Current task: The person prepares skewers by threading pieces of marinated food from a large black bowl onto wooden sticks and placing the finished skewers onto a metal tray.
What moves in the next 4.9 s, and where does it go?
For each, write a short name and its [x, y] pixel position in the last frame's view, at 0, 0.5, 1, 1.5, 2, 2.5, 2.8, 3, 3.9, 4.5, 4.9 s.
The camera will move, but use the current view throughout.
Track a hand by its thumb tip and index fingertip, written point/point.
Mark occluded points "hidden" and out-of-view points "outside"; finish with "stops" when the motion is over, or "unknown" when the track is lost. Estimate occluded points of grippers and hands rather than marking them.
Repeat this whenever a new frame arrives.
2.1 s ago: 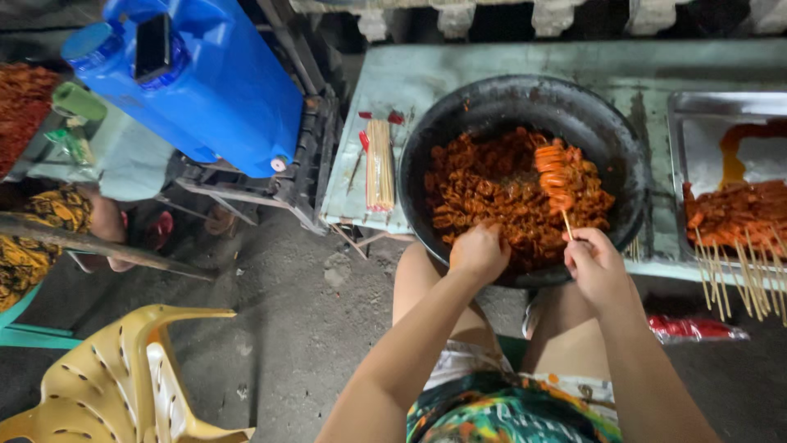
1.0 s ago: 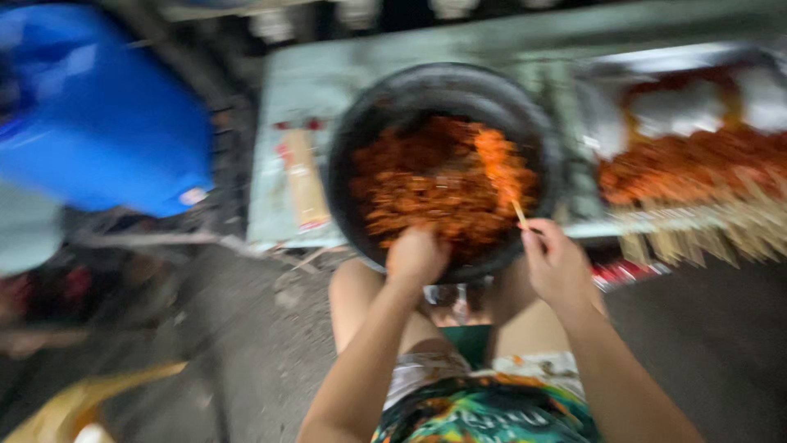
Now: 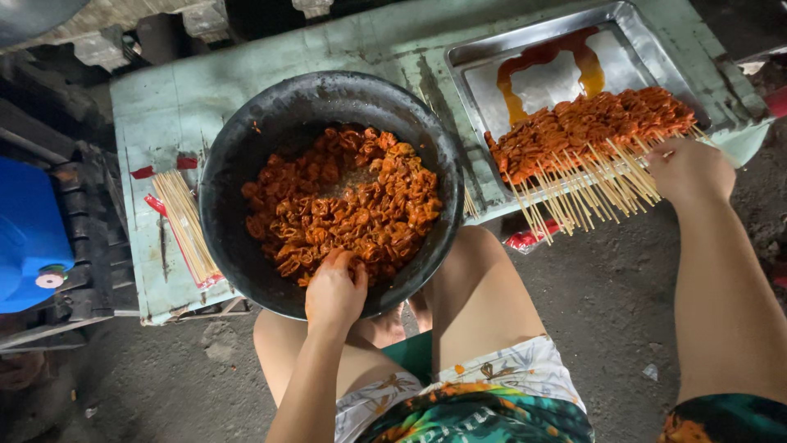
wooden skewer with marinated meat: hidden hidden hidden hidden [500, 176] [427, 223] [422, 233] [419, 236] [430, 175] [421, 191] [420, 198]
marinated meat piece: hidden hidden hidden hidden hidden [361, 193] [359, 205] [361, 209] [437, 182] [428, 198] [426, 206]
left hand: [361, 265]/[349, 254] [364, 265]/[352, 256] [362, 267]/[353, 259] [365, 228]/[363, 219] [396, 176]/[389, 160] [351, 189]/[354, 183] [349, 204]/[350, 200] [351, 209]/[354, 202] [377, 176]/[380, 167] [353, 200]/[349, 187] [345, 212]/[350, 204]
right hand: [652, 155]/[657, 156] [499, 156]/[502, 143] [457, 168]/[462, 164] [483, 186]/[476, 184] [515, 224]/[506, 212] [476, 252]/[464, 233] [471, 260]/[459, 242] [469, 263]/[456, 246] [465, 218]/[459, 202] [462, 231]/[455, 214] [454, 240]/[440, 233]

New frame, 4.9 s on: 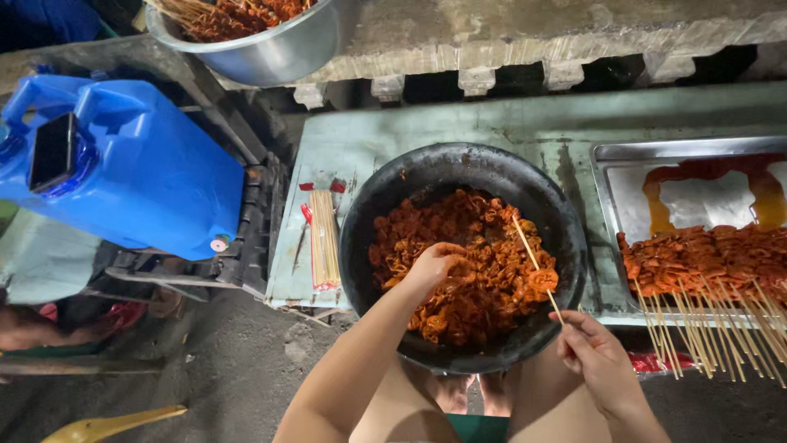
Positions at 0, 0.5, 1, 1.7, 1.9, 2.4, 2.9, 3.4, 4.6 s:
wooden skewer with marinated meat: [539, 272] [514, 273] [504, 288] [499, 287] [496, 285] [481, 280] [475, 278] [548, 196] [527, 224]
marinated meat piece: [542, 282] [521, 281] [510, 293] [502, 290] [498, 287] [491, 286] [485, 285] [551, 208] [532, 234]
marinated meat piece: [460, 266] [446, 251] [448, 251] [457, 247] [469, 255] [480, 273] [473, 271] [546, 188] [525, 218]
left hand: [456, 260]/[462, 253] [449, 256]/[446, 249] [441, 245]/[442, 240] [451, 252]/[452, 244] [464, 264]/[467, 251] [479, 277]/[480, 263] [474, 278]/[476, 268] [453, 204]/[451, 192] [433, 276]/[447, 272]
right hand: [564, 326]/[549, 314] [548, 320]/[539, 310] [550, 328]/[541, 307] [537, 322]/[529, 302] [531, 320]/[524, 301] [519, 321]/[512, 304] [515, 323]/[508, 306] [558, 254]/[557, 239] [547, 279]/[545, 260]

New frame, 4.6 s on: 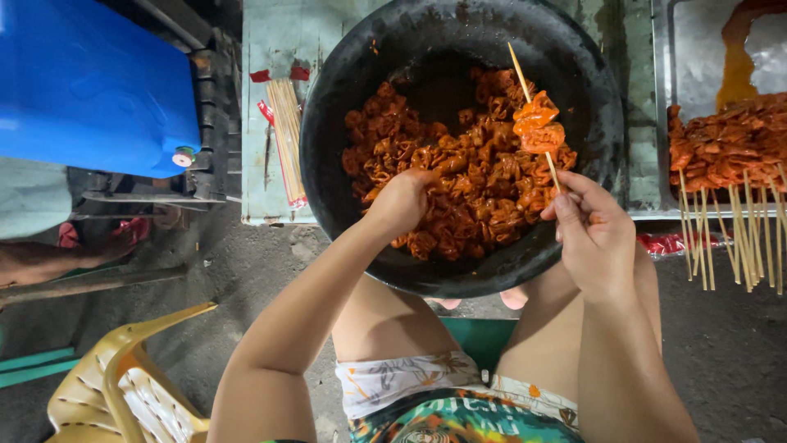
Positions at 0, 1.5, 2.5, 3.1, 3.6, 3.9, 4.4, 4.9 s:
wooden skewer with marinated meat: [536, 123] [493, 163] [490, 167] [481, 162] [524, 127] [540, 127] [547, 128] [541, 130]
marinated meat piece: hidden [437, 125] [455, 135] [471, 144] [513, 112] [530, 111] stops
left hand: [419, 195]/[436, 188] [423, 120]/[433, 111] [445, 134]/[452, 127] [476, 149]/[467, 135] [482, 144]/[477, 133] [440, 120]/[439, 113] [492, 136]/[495, 122] [461, 113]/[461, 107]
right hand: [559, 198]/[558, 173] [548, 207]/[543, 191] [535, 209]/[531, 192] [525, 203]/[521, 187] [566, 188]/[564, 172] [581, 189]/[580, 174] stops

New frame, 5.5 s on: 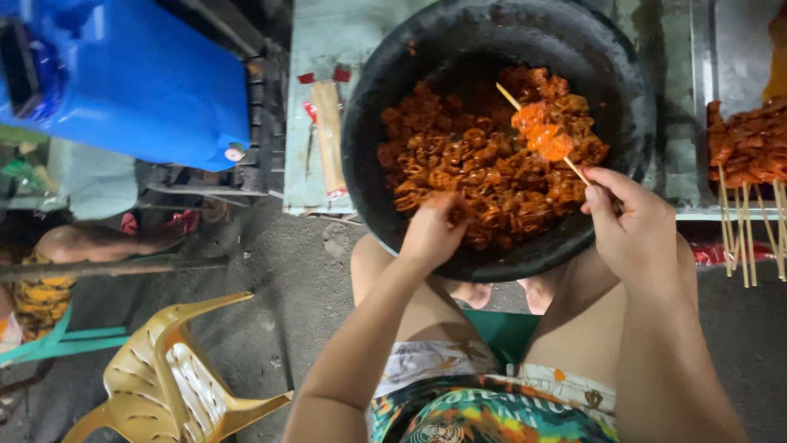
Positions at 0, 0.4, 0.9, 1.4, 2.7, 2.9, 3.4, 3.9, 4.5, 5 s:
wooden skewer with marinated meat: [544, 133] [526, 188] [524, 199] [527, 204] [557, 160] [589, 114] [588, 61] [555, 79] [518, 112] [502, 129]
marinated meat piece: hidden hidden hidden hidden hidden hidden hidden [474, 107] [448, 114] [447, 103]
left hand: [468, 221]/[465, 210] [461, 216]/[462, 207] [454, 221]/[460, 209] [466, 213]/[465, 204] [476, 221]/[473, 199] [479, 223]/[477, 200] [489, 122]/[478, 123] [472, 112]/[470, 105] [448, 112]/[452, 107] [439, 104]/[441, 98]
right hand: [592, 187]/[589, 168] [568, 236]/[566, 211] [564, 242]/[560, 219] [565, 249]/[559, 224] [589, 219]/[585, 202] [603, 189]/[591, 177] [601, 130]/[593, 124] [597, 138]/[589, 131] [571, 150]/[562, 136] [563, 161]/[553, 144]

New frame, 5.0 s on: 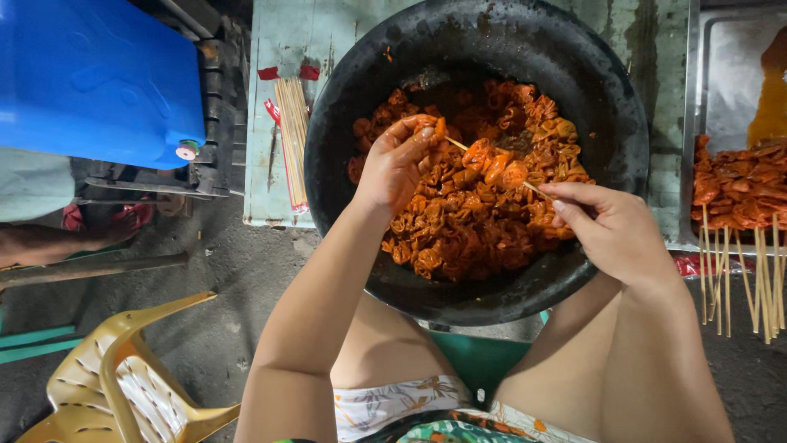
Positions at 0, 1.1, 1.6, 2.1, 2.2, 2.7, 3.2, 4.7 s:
wooden skewer with marinated meat: [494, 164] [490, 160] [488, 152] [483, 150] [483, 151] [485, 149] [485, 142] outside
marinated meat piece: [434, 128] [450, 128] [458, 122] [449, 120] [449, 121] [455, 124] [456, 116] hidden
left hand: [426, 130]/[428, 121] [437, 121]/[444, 118] [455, 129]/[461, 113] [452, 122]/[457, 114] [452, 123]/[457, 116] [480, 140]/[479, 125] [501, 150]/[501, 134] [467, 262]/[462, 245]
right hand: [559, 207]/[549, 186] [550, 203]/[537, 183] [544, 199]/[534, 181] [542, 201]/[532, 184] [543, 202]/[532, 185] [541, 202]/[533, 185] [540, 195]/[534, 186] outside

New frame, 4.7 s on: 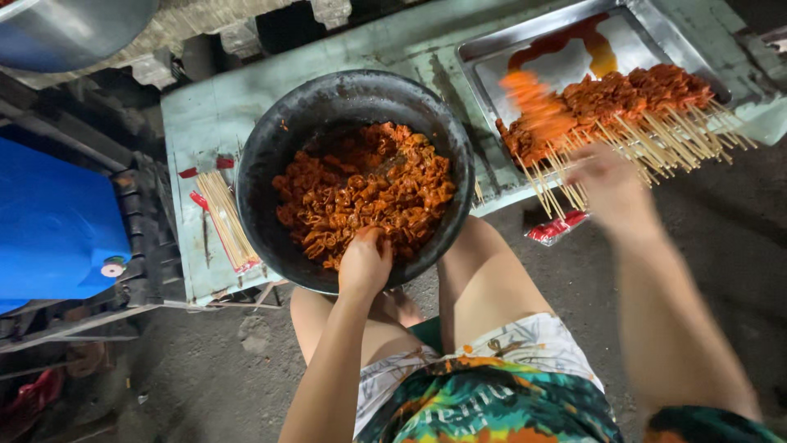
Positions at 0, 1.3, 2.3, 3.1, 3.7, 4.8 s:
wooden skewer: hidden hidden [450, 81] [386, 157] [382, 160] [377, 162]
left hand: [387, 241]/[380, 232] [394, 242]/[384, 227] [328, 162]/[335, 142] [331, 148]/[341, 139] [332, 152]/[332, 146] [326, 148]/[323, 141]
right hand: [582, 166]/[571, 157] [475, 143]/[470, 148] [456, 117]/[451, 102] [430, 171]/[416, 160] [424, 173]/[410, 162] [415, 176]/[403, 166]

